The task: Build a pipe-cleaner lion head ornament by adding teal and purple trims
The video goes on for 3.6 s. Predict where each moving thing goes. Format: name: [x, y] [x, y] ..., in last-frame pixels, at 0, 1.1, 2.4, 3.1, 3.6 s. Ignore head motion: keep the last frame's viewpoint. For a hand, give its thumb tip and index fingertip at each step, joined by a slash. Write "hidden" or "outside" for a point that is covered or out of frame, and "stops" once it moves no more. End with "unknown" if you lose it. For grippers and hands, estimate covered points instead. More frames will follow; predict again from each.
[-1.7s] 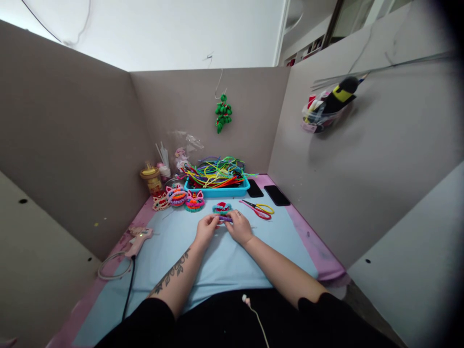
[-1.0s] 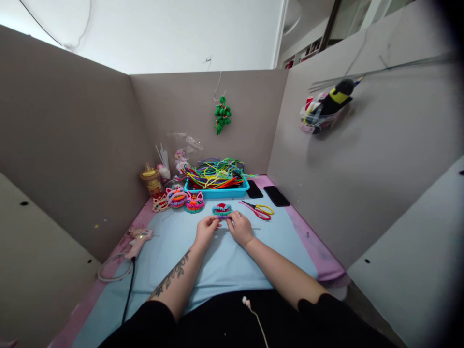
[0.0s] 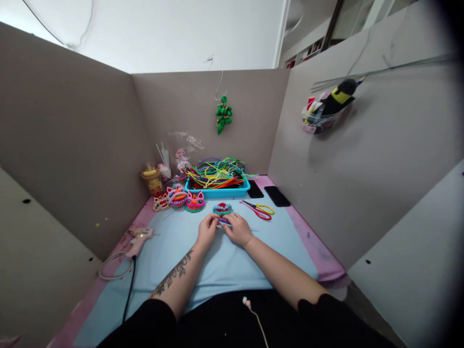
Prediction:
left hand: [219, 219]/[220, 218] [218, 219]/[220, 214] [216, 220]/[219, 216] [218, 221]/[219, 220] [208, 215]/[210, 216]
right hand: [224, 224]/[223, 219] [226, 222]/[224, 222] [226, 221]/[225, 221] [226, 220]/[225, 220] [228, 219]/[229, 209]

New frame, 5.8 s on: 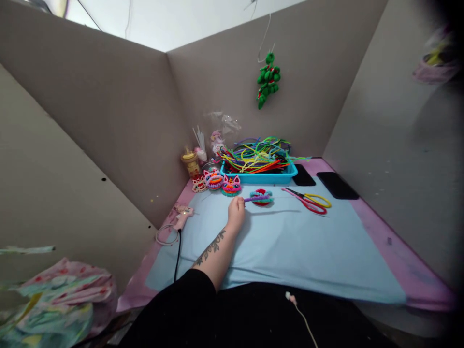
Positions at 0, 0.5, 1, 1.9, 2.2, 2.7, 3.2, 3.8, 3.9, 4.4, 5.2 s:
purple pipe cleaner coil: [255, 199] [260, 201] [262, 204] [261, 207] [264, 207] [267, 211] stops
left hand: [241, 198]/[245, 206] [241, 199]/[245, 207] [247, 200]/[249, 207] [259, 208]/[260, 206] [261, 209]/[262, 209] [263, 212]/[265, 210] [265, 214]/[266, 211] [263, 213]/[264, 210] [263, 213]/[264, 211] stops

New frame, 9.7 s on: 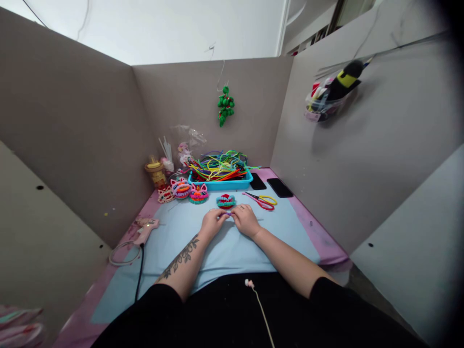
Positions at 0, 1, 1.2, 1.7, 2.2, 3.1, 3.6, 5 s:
purple pipe cleaner coil: [228, 214] [228, 214] [228, 214] [225, 204] [214, 204] [212, 200] [209, 199] [197, 195]
thin metal rod: hidden hidden hidden [236, 204] [226, 209] [227, 209] [224, 207] [260, 180]
left hand: [227, 216]/[228, 215] [228, 216]/[229, 215] [227, 217]/[228, 215] [216, 206]/[216, 203] [225, 208]/[223, 206] [225, 208]/[224, 207] [220, 204]/[219, 206] [208, 200]/[206, 200]
right hand: [232, 214]/[231, 215] [233, 215]/[232, 216] [233, 215]/[231, 216] [239, 208]/[235, 208] [230, 215]/[229, 213] [229, 216]/[230, 214] [227, 215]/[228, 214] [263, 195]/[261, 197]

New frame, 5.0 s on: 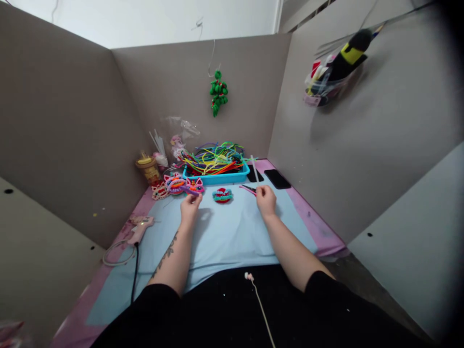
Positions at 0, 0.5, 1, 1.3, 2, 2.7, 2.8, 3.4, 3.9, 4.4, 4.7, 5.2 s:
purple pipe cleaner coil: [191, 190] [209, 202] [228, 205] [226, 204] [225, 204] [223, 204] [223, 203] [225, 205] [225, 203] [221, 200] [223, 202] [217, 195]
thin metal rod: [255, 172] [278, 193] [274, 198] stops
teal and red pipe-cleaner lion head: [223, 195] [223, 195] [223, 195] [223, 195] [223, 195] [223, 195] [221, 194] [220, 195] [218, 194] [215, 186] [216, 187] [212, 186]
left hand: [202, 196]/[200, 195] [213, 206]/[212, 204] [225, 213]/[222, 212] [221, 204]/[220, 201] [219, 204]/[217, 204] [215, 206]/[214, 204] [218, 206]/[216, 203] [222, 201]/[220, 199] [218, 196]/[217, 196] [213, 198]/[212, 195] [214, 200]/[213, 198] [215, 196]/[213, 193]
right hand: [259, 188]/[257, 190] [272, 193]/[270, 191] [235, 199]/[235, 200] [233, 204]/[234, 202] [231, 206]/[230, 203] [233, 198]/[229, 196] [230, 196]/[226, 191] [224, 201]/[219, 190] [224, 196]/[222, 190] [235, 188]/[232, 185] [233, 190]/[226, 184] [220, 198]/[217, 196]

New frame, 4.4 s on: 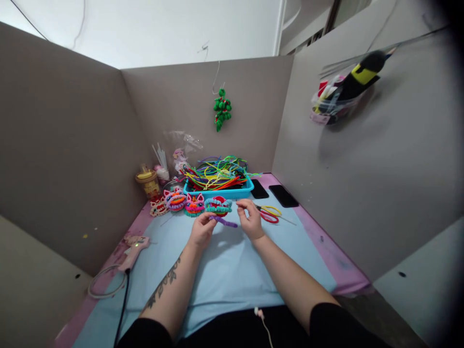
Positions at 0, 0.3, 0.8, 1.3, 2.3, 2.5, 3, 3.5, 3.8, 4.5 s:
purple pipe cleaner coil: [225, 222] [227, 224] [221, 216] [216, 218] [216, 218] [217, 217] [220, 218] [219, 218] [216, 220] [216, 217]
left hand: [216, 220]/[215, 216] [217, 223]/[216, 218] [218, 218]/[216, 213] [216, 215]/[206, 209] [210, 212]/[212, 212] [213, 213]/[215, 213] [219, 215]/[217, 214] [210, 211]/[216, 212] [208, 211]/[212, 210] [209, 214]/[209, 212]
right hand: [241, 209]/[237, 205] [238, 212]/[231, 204] [224, 219]/[221, 217] [221, 222]/[217, 218] [221, 224]/[216, 219] [221, 222]/[217, 217] [223, 221]/[220, 217] [224, 222]/[220, 218] [223, 224]/[217, 220] [220, 220]/[218, 217]

